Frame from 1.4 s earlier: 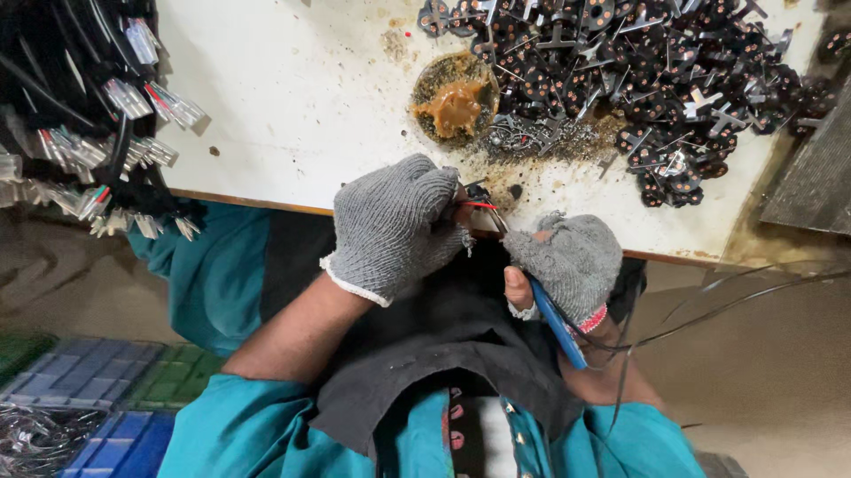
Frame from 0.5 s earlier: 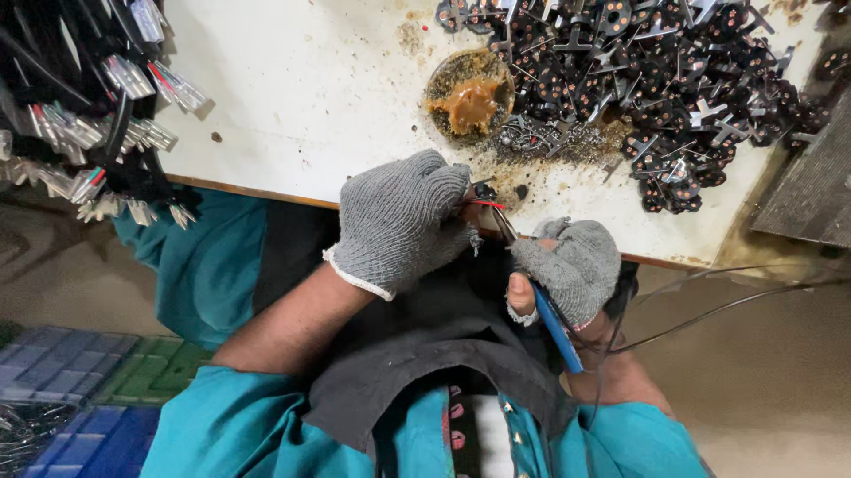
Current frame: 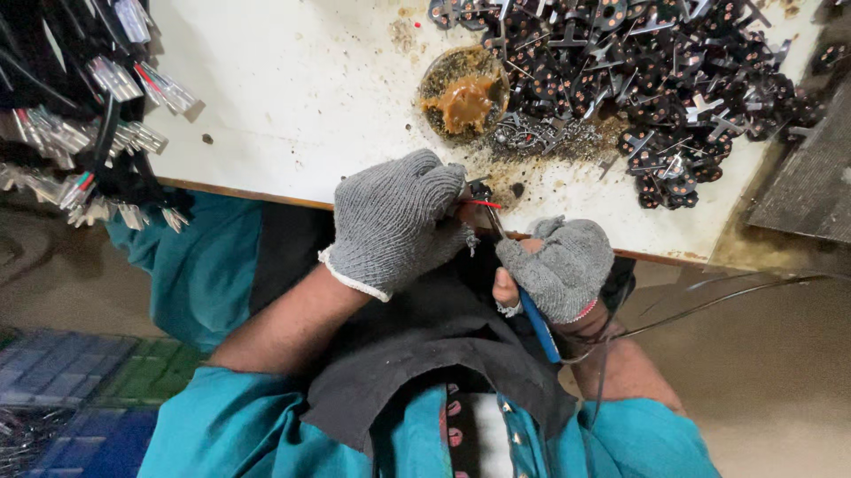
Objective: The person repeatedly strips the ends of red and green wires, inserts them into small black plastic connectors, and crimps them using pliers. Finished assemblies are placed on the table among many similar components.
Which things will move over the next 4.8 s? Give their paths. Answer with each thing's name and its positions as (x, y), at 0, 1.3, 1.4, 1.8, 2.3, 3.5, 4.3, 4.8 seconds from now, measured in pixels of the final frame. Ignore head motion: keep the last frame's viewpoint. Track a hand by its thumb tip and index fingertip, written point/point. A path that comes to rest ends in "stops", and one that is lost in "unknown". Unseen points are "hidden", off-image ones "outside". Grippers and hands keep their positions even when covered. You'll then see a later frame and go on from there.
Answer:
blue-handled soldering iron: (521, 289) (559, 220) (560, 224) (571, 223) (565, 225) (563, 253) (555, 232) (551, 234)
black cable with red and green wires: (468, 202) (472, 203) (469, 202) (461, 216) (469, 215) (455, 222) (383, 118) (383, 172)
small black round connector with metal tab: (479, 191) (478, 189) (477, 188) (478, 207) (481, 184) (477, 174) (398, 49) (402, 98)
left hand: (467, 222)/(452, 203) (465, 220)/(449, 200) (464, 219)/(449, 200) (466, 229)/(463, 210) (470, 225)/(467, 218) (470, 246)/(461, 230) (424, 122)/(401, 122) (419, 187)/(400, 181)
right hand: (494, 270)/(502, 253) (506, 210)/(538, 188) (505, 211)/(535, 196) (489, 212)/(498, 195) (484, 240)/(517, 206) (495, 231)/(527, 234) (493, 208)/(524, 202) (488, 206)/(506, 194)

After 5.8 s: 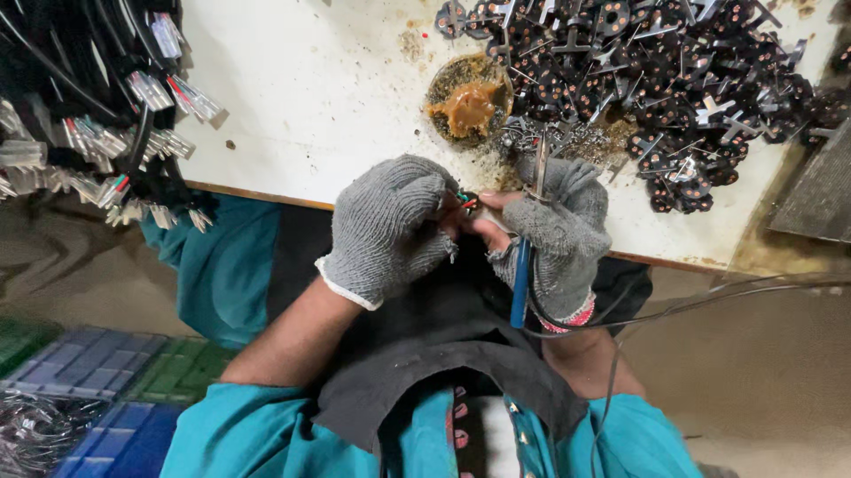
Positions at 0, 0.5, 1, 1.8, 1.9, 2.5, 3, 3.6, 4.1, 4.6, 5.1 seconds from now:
blue-handled soldering iron: (527, 239) (522, 243) (541, 284) (518, 295) (520, 292) (533, 293) (522, 295) (546, 288) (707, 172) (581, 240) (533, 240)
small black round connector with metal tab: hidden hidden hidden hidden hidden hidden hidden hidden hidden (522, 201) (508, 190)
left hand: (452, 231)/(443, 205) (452, 234)/(446, 205) (454, 224)/(450, 210) (463, 215)/(454, 204) (461, 217)/(453, 204) (463, 217)/(457, 202) (464, 215)/(457, 200) (458, 222)/(452, 207) (458, 206)/(452, 201) (458, 227)/(449, 212) (457, 217)/(451, 206)
right hand: (470, 221)/(488, 197) (473, 220)/(486, 200) (498, 295)/(517, 238) (497, 275)/(493, 260) (499, 275)/(497, 256) (506, 276)/(507, 253) (499, 276)/(499, 259) (509, 271)/(527, 251) (642, 149)/(715, 148) (525, 216)/(536, 205) (503, 216)/(501, 203)

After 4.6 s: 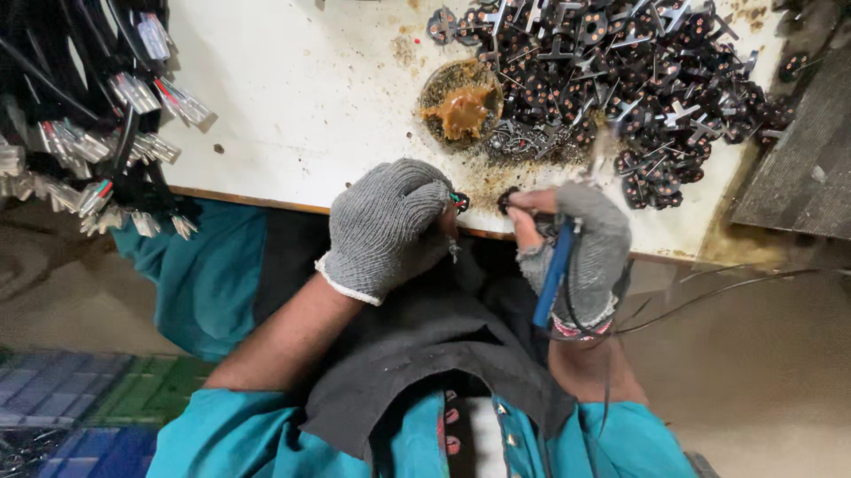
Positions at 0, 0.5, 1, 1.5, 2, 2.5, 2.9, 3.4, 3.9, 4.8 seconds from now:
blue-handled soldering iron: (565, 236) (520, 238) (532, 240) (526, 235) (522, 239) (581, 262) (574, 246) (562, 244) (559, 242) (576, 236)
black cable with red and green wires: (449, 202) (449, 204) (386, 242) outside outside hidden hidden hidden hidden hidden
small black round connector with metal tab: (460, 202) (460, 202) (448, 187) hidden hidden hidden hidden hidden hidden hidden
small black round connector with metal tab: (509, 200) (496, 190) (492, 189) (490, 189) (489, 194) stops
black cable with red and green wires: hidden hidden hidden hidden hidden (437, 264) (429, 244) (444, 236) (452, 233) (459, 221)
black cable with red and green wires: hidden hidden hidden hidden hidden (307, 249) (307, 268) (307, 291) (307, 312) (165, 114)
left hand: (447, 227)/(440, 213) (446, 218)/(441, 207) (378, 267)/(378, 250) (390, 188)/(394, 183) (45, 7)/outside (404, 295)/(411, 261) (375, 265)/(358, 253) (379, 229)/(373, 235) (333, 285)/(329, 284) (454, 239)/(454, 223)
right hand: (512, 215)/(522, 205) (490, 216)/(489, 203) (483, 209)/(498, 206) (480, 203)/(491, 178) (487, 205)/(492, 182) (497, 251)/(517, 219) (497, 241)/(538, 212) (495, 255)/(524, 232) (495, 234)/(503, 221) (483, 225)/(499, 210)

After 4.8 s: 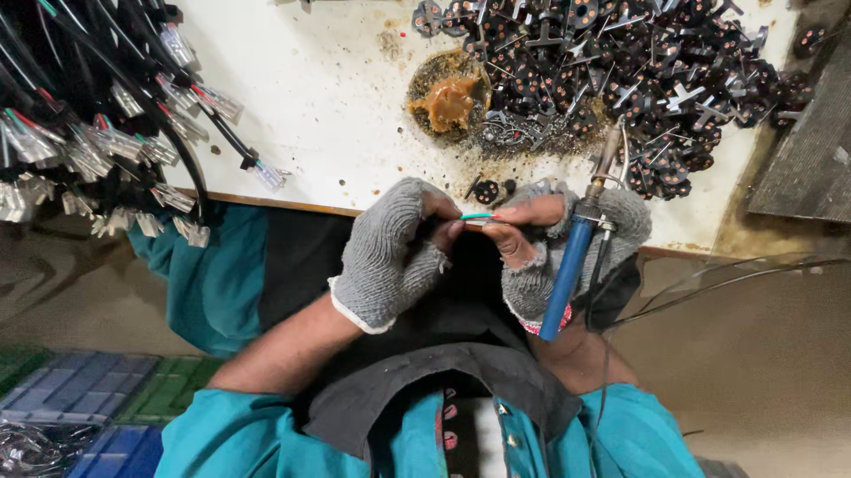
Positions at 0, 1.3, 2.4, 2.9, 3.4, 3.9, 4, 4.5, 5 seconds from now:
blue-handled soldering iron: (582, 231) (566, 238) (552, 226) (520, 232) (538, 283) (527, 294) (520, 293) (516, 293) (527, 297)
small black round connector with metal tab: (485, 191) (485, 191) (489, 194) (466, 201) stops
black cable with red and green wires: (459, 218) (440, 234) (352, 134) (390, 202) (440, 217) (447, 214) stops
left hand: (452, 235)/(450, 219) (463, 242)/(445, 232) (391, 131)/(372, 130) (424, 201)/(413, 194) (447, 235)/(442, 211) (450, 233)/(442, 200) stops
right hand: (486, 222)/(502, 206) (485, 243)/(488, 225) (494, 207)/(509, 180) (461, 223)/(492, 199) (507, 295)/(516, 251) (503, 260)/(515, 242) (499, 261)/(511, 245) (493, 260)/(505, 251) (500, 264)/(510, 263)

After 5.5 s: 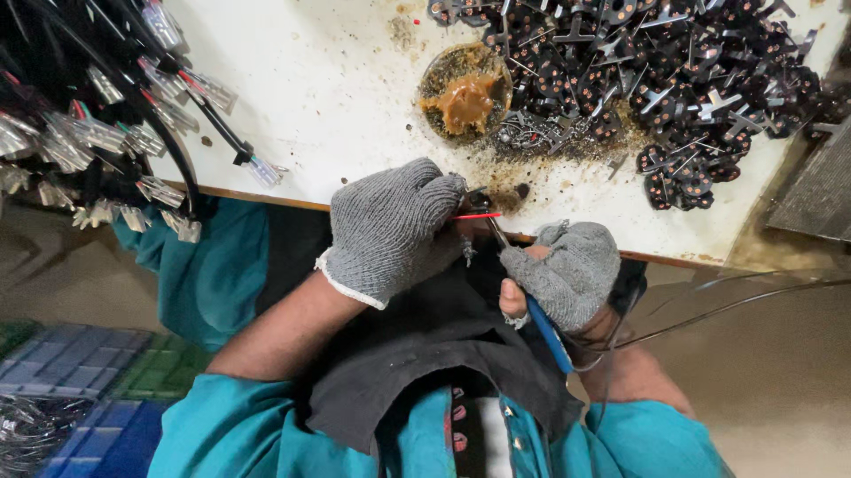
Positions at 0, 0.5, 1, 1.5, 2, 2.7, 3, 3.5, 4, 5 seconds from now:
blue-handled soldering iron: (528, 295) (589, 264) (560, 225) (565, 233) (573, 244) (573, 251) (581, 282) (574, 246) (568, 245) (518, 236)
small black round connector with metal tab: (477, 202) (477, 201) (477, 202) (480, 194) (485, 202) (479, 175) (409, 169) (375, 59) (373, 53) (467, 205)
black cable with red and green wires: (455, 218) (457, 215) (460, 218) (451, 226) (466, 230) (459, 230) (397, 218) (363, 123) (365, 118) (444, 214)
left hand: (467, 229)/(455, 204) (460, 232)/(453, 202) (468, 231)/(456, 201) (462, 238)/(458, 213) (467, 235)/(459, 223) (467, 247)/(459, 232) (427, 214)/(403, 227) (409, 124)/(385, 123) (404, 120)/(383, 124) (447, 240)/(438, 221)
right hand: (502, 264)/(513, 269) (555, 268)/(562, 235) (507, 219)/(553, 196) (485, 233)/(558, 209) (495, 232)/(532, 223) (499, 236)/(518, 229) (507, 246)/(518, 227) (510, 207)/(531, 212) (510, 208)/(519, 206) (469, 216)/(472, 188)

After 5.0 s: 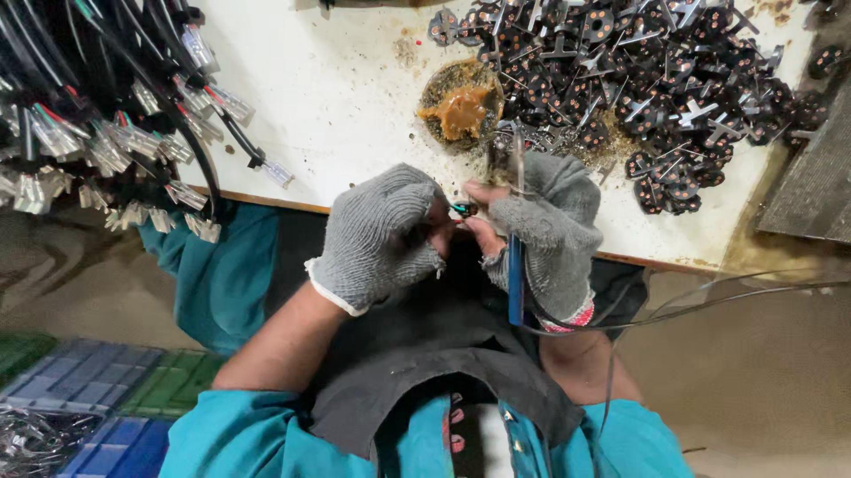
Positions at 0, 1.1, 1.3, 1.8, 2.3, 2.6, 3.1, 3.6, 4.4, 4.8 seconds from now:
blue-handled soldering iron: (515, 236) (530, 293) (531, 291) (521, 294) (532, 293) (528, 297) (515, 299) (565, 269) (536, 246) (516, 235)
black cable with red and green wires: (445, 218) (451, 204) stops
small black round connector with metal tab: hidden hidden hidden hidden hidden hidden hidden hidden (493, 213) (505, 185)
left hand: (448, 243)/(439, 224) (450, 215)/(441, 206) (454, 215)/(445, 202) (461, 213)/(447, 204) (455, 219)/(448, 200) (459, 219)/(450, 201) (458, 216)/(450, 203) (453, 219)/(443, 210) (454, 217)/(449, 201) (453, 222)/(446, 207)
right hand: (468, 218)/(470, 192) (491, 283)/(504, 254) (495, 273)/(501, 253) (495, 271)/(501, 249) (501, 277)/(504, 251) (499, 283)/(497, 260) (499, 286)/(493, 268) (543, 267)/(564, 226) (503, 215)/(506, 203) (498, 212)/(488, 203)

